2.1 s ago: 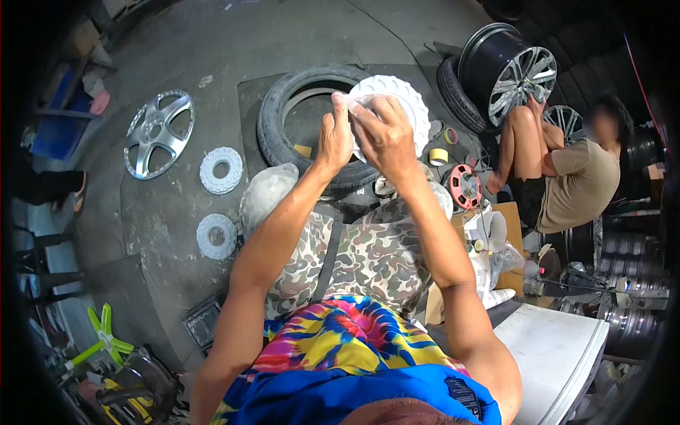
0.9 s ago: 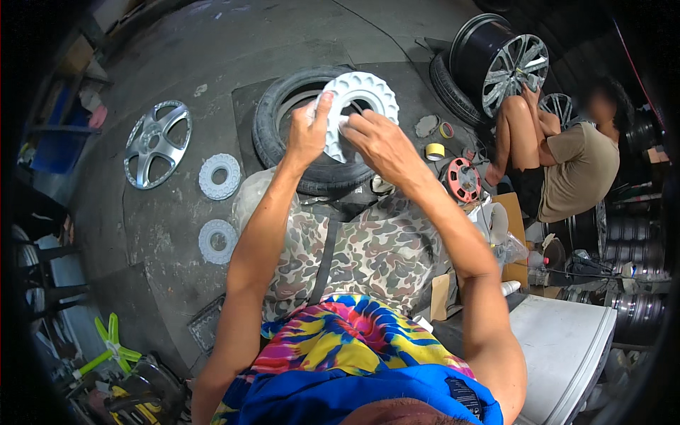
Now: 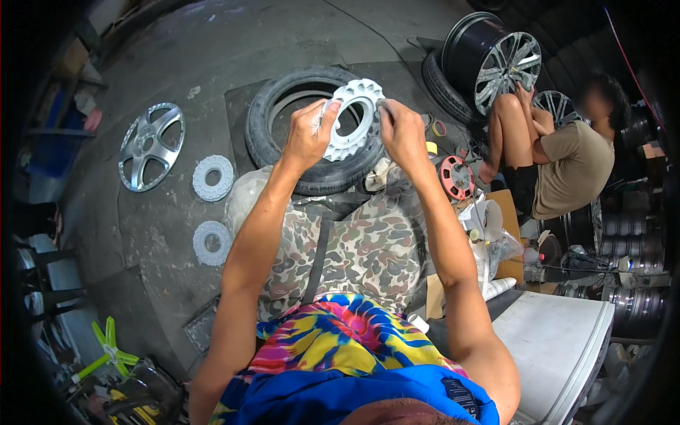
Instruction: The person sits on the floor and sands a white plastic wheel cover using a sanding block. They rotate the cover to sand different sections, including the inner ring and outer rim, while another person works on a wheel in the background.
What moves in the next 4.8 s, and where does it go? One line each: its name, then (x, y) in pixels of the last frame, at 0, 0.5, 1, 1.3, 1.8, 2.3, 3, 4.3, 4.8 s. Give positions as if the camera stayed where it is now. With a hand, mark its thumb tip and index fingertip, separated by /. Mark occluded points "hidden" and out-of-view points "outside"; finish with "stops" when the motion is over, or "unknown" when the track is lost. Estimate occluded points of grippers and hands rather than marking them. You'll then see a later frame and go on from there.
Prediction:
white plastic ring wheel cover: (352, 119) (337, 99) (346, 105) (351, 122) (359, 143) (240, 95) (212, 177) stops
white plastic ring wheel cover: (212, 243) (212, 243) (212, 243) (212, 243) (212, 243) (212, 243) (212, 243) (395, 149) (391, 151)
small sanding block: (381, 106) (421, 115) (404, 114) (405, 118) (391, 110) (390, 119) (378, 121) (399, 119) (374, 126)
left hand: (336, 104)/(338, 112) (287, 81)/(312, 86) (292, 83)/(322, 93) (322, 105)/(332, 106) (347, 107)/(354, 122) (225, 98)/(225, 101) (203, 201)/(199, 211) (348, 107)/(375, 141) (331, 109)/(369, 120)
right hand: (378, 112)/(379, 101) (425, 108)/(413, 102) (393, 108)/(394, 107) (389, 116)/(393, 115) (377, 115)/(375, 105) (378, 123)/(380, 121) (368, 127)/(374, 128) (391, 139)/(391, 121) (371, 147)/(366, 131)

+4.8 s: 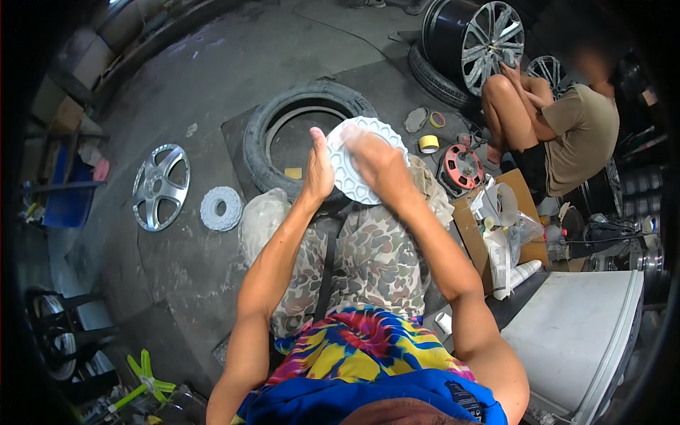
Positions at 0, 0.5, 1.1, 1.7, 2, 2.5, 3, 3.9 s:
white plastic ring wheel cover: (367, 159) (368, 156) (366, 158) (369, 158) (367, 157) (361, 144) (360, 147) (366, 144)
small sanding block: (354, 136) (392, 167) (393, 144) (396, 149) (354, 172) (399, 170) (362, 177) (386, 141)
left hand: (306, 129)/(351, 129) (342, 132)/(355, 140) (339, 133)/(352, 146) (346, 137)/(354, 155) (337, 140)/(347, 155) (345, 142)/(356, 137) (337, 140)/(346, 136) (354, 133)/(354, 131)
right hand: (356, 157)/(347, 142) (402, 186)/(395, 167) (395, 150)/(391, 136) (401, 165)/(395, 148) (359, 187)/(353, 174) (400, 186)/(394, 171) (368, 194)/(360, 176) (388, 154)/(385, 135)

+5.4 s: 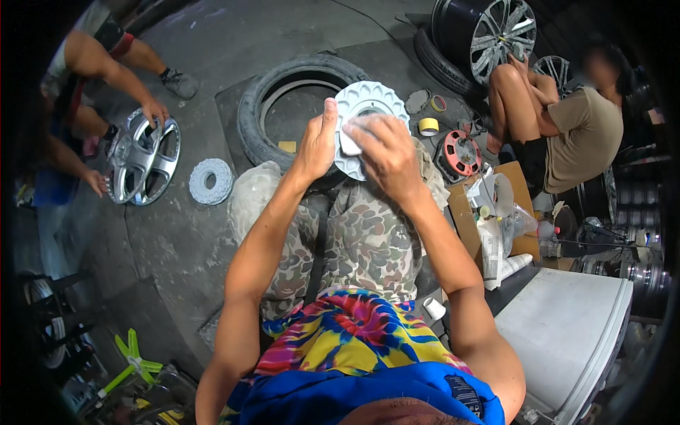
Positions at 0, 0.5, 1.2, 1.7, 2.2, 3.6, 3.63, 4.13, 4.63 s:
white plastic ring wheel cover: (370, 129) (365, 134) (371, 140) (367, 136) (368, 140) (372, 153) stops
small sanding block: (352, 139) (344, 111) (377, 99) (348, 147) (377, 157) (418, 168) (419, 166) (415, 179) (362, 148)
left hand: (326, 100)/(355, 123) (309, 102)/(352, 119) (323, 102)/(361, 129) (316, 105)/(353, 132) (343, 116)/(354, 129) (352, 130)/(359, 124) (352, 130)/(358, 124) stops
right hand: (363, 150)/(347, 127) (344, 129)/(344, 114) (367, 111)/(365, 98) (350, 166)/(343, 148) (381, 178)/(378, 162) (410, 173)/(410, 161) (410, 172)/(410, 159) (406, 181)/(409, 168) (366, 156)/(362, 140)

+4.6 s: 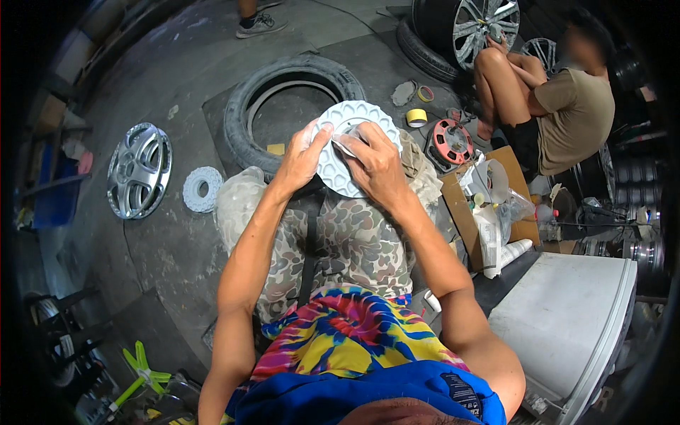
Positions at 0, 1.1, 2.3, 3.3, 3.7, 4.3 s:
white plastic ring wheel cover: (355, 148) (359, 148) (357, 154) (327, 95) (352, 135) (355, 141)
small sanding block: (343, 145) (373, 182) (342, 116) (414, 138) (362, 114) (353, 103)
left hand: (328, 124)/(337, 117) (330, 127)/(340, 124) (302, 113)/(349, 129) (304, 99)/(315, 90) (337, 122)/(341, 111) (344, 129)/(345, 118)
right hand: (349, 152)/(343, 136) (375, 189)/(371, 179) (341, 133)/(335, 114) (403, 139)/(406, 138) (357, 120)/(358, 109) (354, 110)/(356, 105)

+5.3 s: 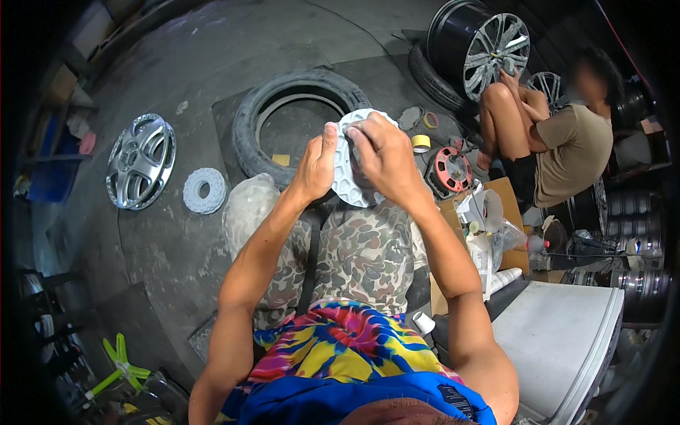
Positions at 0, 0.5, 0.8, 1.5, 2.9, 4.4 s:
small sanding block: (355, 132) (379, 121) (376, 123) (381, 123) (390, 127) (385, 117)
right hand: (353, 134)/(354, 134) (379, 125)/(377, 118) (376, 127)/(376, 121) (377, 123)/(378, 116) (379, 126)/(385, 124) (378, 114)/(382, 110)

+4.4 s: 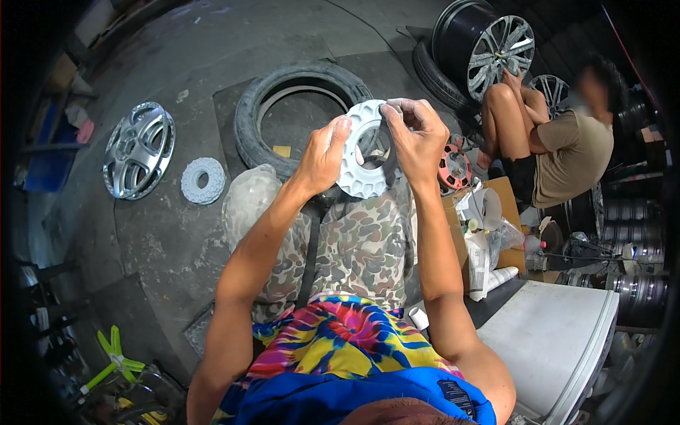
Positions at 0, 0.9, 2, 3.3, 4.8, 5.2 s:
small sanding block: (394, 113) (389, 133) (362, 168) (386, 137) (393, 135) (380, 129)
right hand: (387, 109)/(391, 105) (391, 145)/(390, 133) (364, 185)/(362, 172) (388, 158)/(387, 137) (390, 151)/(391, 134) (384, 158)/(375, 133)

